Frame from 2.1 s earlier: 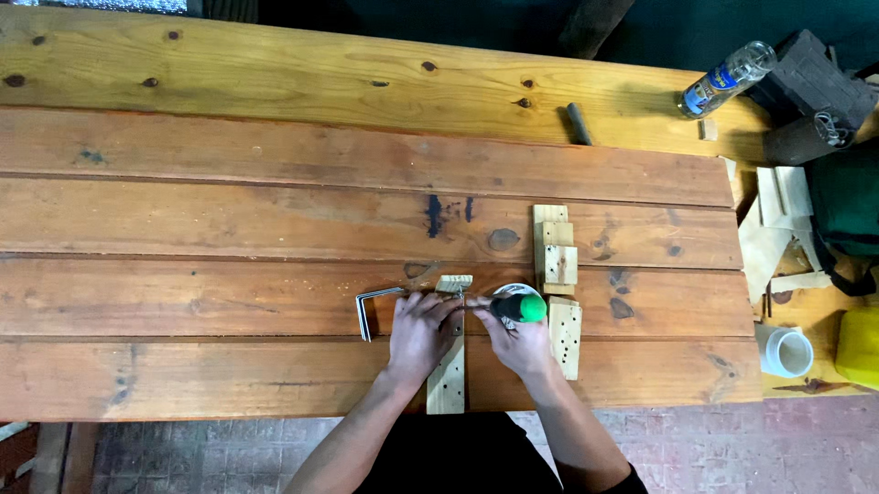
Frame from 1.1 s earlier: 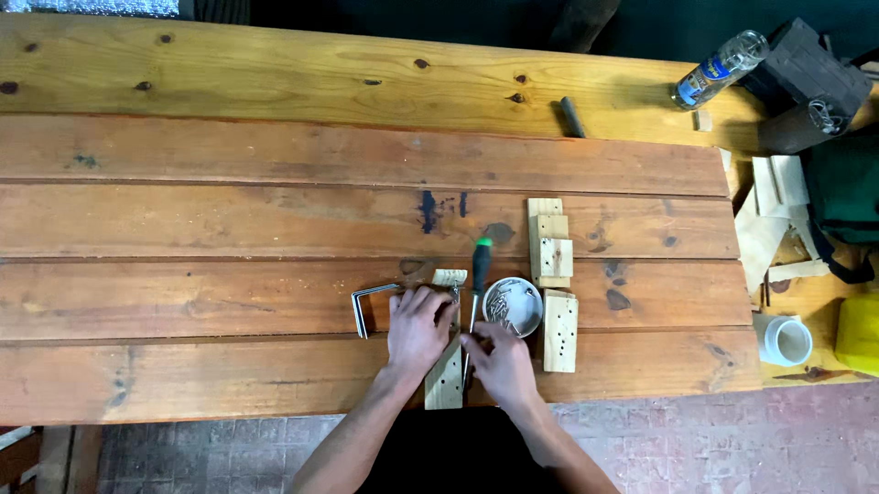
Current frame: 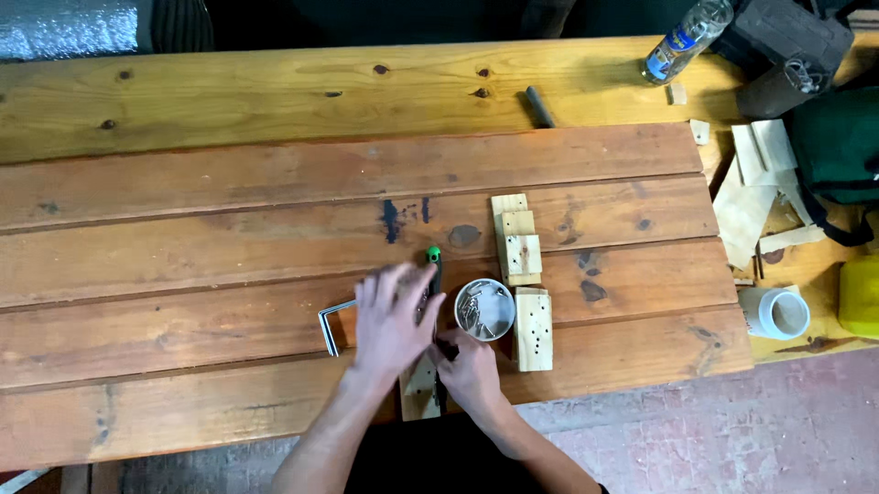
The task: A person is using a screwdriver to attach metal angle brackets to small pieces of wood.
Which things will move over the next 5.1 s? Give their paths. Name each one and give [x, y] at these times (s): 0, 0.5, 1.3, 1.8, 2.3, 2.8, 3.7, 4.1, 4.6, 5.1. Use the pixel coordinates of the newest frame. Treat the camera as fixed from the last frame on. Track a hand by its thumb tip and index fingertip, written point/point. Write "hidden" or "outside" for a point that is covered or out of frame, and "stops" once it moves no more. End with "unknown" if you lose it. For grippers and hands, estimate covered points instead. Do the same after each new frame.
screwdriver with green and black handle: [434, 277] [434, 277] [497, 269] [497, 325] [466, 340] [457, 344] [458, 329] [451, 335] [439, 283] [437, 279]
metal angle bracket: [418, 291] [412, 288] [415, 299] [408, 310] [411, 307] [412, 305] [415, 297] stops
small wooden block with holes: [407, 318] [407, 318] [412, 320] [416, 325] [421, 320] [420, 316] [426, 304] [427, 303] [429, 311] [425, 299]
left hand: [444, 296]/[431, 266] [394, 290]/[385, 281] [393, 331]/[390, 323] [406, 341]/[408, 335] [417, 340]/[420, 328] [417, 335]/[420, 323] [422, 327]/[426, 320] [423, 325]/[428, 321] [429, 327]/[421, 325] [477, 325]/[476, 324]
right hand: [429, 346]/[436, 342] [433, 343]/[441, 339] [460, 325]/[472, 323] [438, 335]/[446, 332] [427, 334]/[429, 332] [419, 336]/[423, 334] [423, 322]/[421, 319] [421, 322]/[420, 341] [433, 345]/[438, 345] [446, 357]/[455, 351]

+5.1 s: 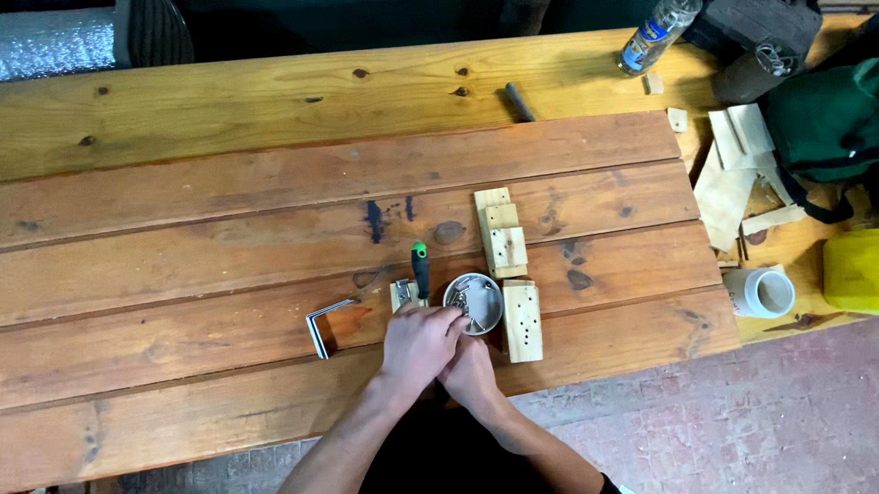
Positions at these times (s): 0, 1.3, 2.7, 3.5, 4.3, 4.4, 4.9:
screwdriver with green and black handle: [422, 277] [482, 283] [437, 305] [425, 303] [425, 306] [431, 300] [455, 261]
small wooden block with holes: [411, 298] [421, 318] hidden hidden hidden hidden [424, 324]
left hand: [463, 320]/[463, 320] [407, 319]/[404, 316] [408, 325]/[405, 313] [408, 324]/[400, 324] [408, 320]/[405, 312] stops
right hand: [436, 355]/[445, 348] [421, 312]/[428, 307] [387, 314]/[388, 308] [400, 312]/[398, 311] [400, 311]/[395, 304] [411, 309]/[409, 304] [437, 313]/[441, 305]

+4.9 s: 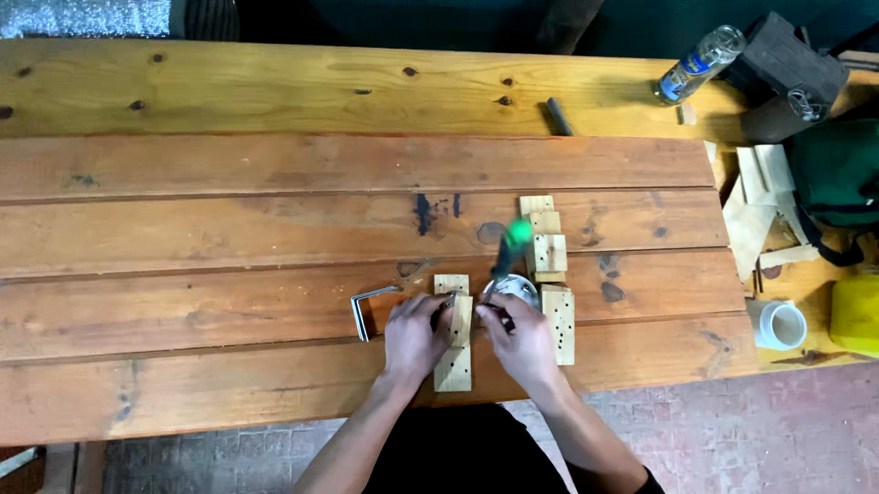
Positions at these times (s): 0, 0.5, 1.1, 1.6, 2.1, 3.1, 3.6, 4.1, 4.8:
screwdriver with green and black handle: [504, 261] [472, 273] stops
metal angle bracket: [449, 299] [449, 299] [449, 302] [444, 303] [438, 304] [348, 296] stops
small wooden block with holes: [460, 320] [460, 317] [456, 314] [456, 314] [456, 314] [456, 314] [456, 314] [450, 321] [542, 329]
long wooden plank with holes: [452, 351] [452, 351] [452, 351] [452, 351] [452, 351] [452, 351] [452, 351] [446, 343] [546, 351]
left hand: [449, 311]/[450, 300] [455, 312]/[447, 304] [490, 321]/[494, 311] [472, 308]/[474, 287] [423, 322]/[422, 319] [348, 321]/[340, 317] [429, 343]/[424, 323] [447, 349]/[432, 316] [540, 364]/[533, 326]
right hand: [483, 309]/[487, 301] [468, 336]/[472, 329] [496, 364]/[487, 340] [491, 351]/[491, 344] [463, 331]/[467, 315] [376, 293]/[379, 290] [458, 331]/[467, 319] [470, 369]/[459, 325] [550, 363]/[553, 335]

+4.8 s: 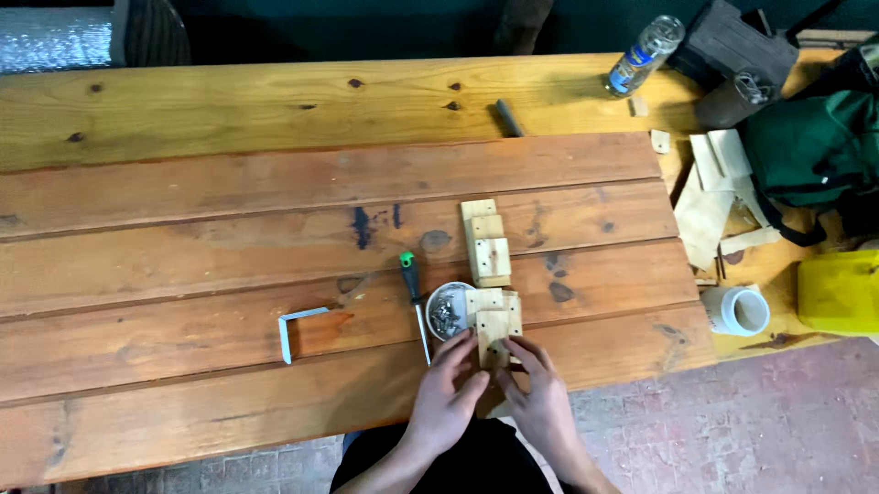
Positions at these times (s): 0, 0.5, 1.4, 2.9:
small wooden block with holes: [493, 336] [510, 321] [494, 252] [494, 252]
long wooden plank with holes: [493, 360] [510, 350] [505, 344] [505, 344]
left hand: [484, 374]/[479, 334] [511, 356]/[506, 327] [452, 316]/[449, 285] [296, 363]/[333, 305]
right hand: [499, 370]/[503, 342] [525, 344]/[525, 326] [487, 302]/[481, 281] [449, 332]/[422, 294]

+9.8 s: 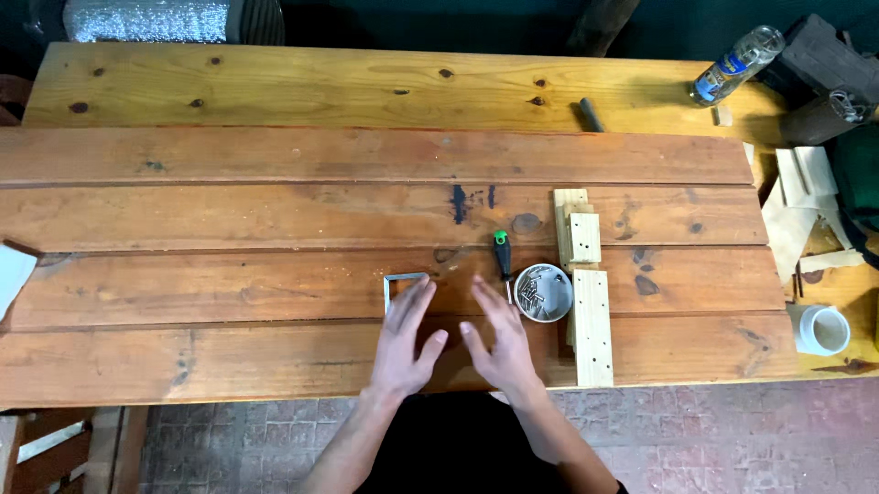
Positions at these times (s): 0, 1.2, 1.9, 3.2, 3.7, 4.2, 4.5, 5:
small wooden block with holes: [585, 237] [585, 237] [585, 237] [586, 238] [506, 256] [461, 251] stops
long wooden plank with holes: [592, 328] [595, 325] [484, 332] [466, 326] stops
left hand: [442, 332]/[434, 283] [584, 322]/[575, 295] [473, 340]/[471, 315] [580, 274]/[576, 248] [499, 302]/[500, 277] [464, 296]/[456, 271] [420, 304]/[421, 296] [383, 306]/[374, 305]
right hand: [465, 325]/[475, 284] [612, 313]/[609, 301] [499, 336]/[497, 321] [594, 272]/[597, 264] [519, 283]/[524, 271] [469, 291]/[470, 276] [456, 284]/[456, 276] [421, 275]/[427, 278]

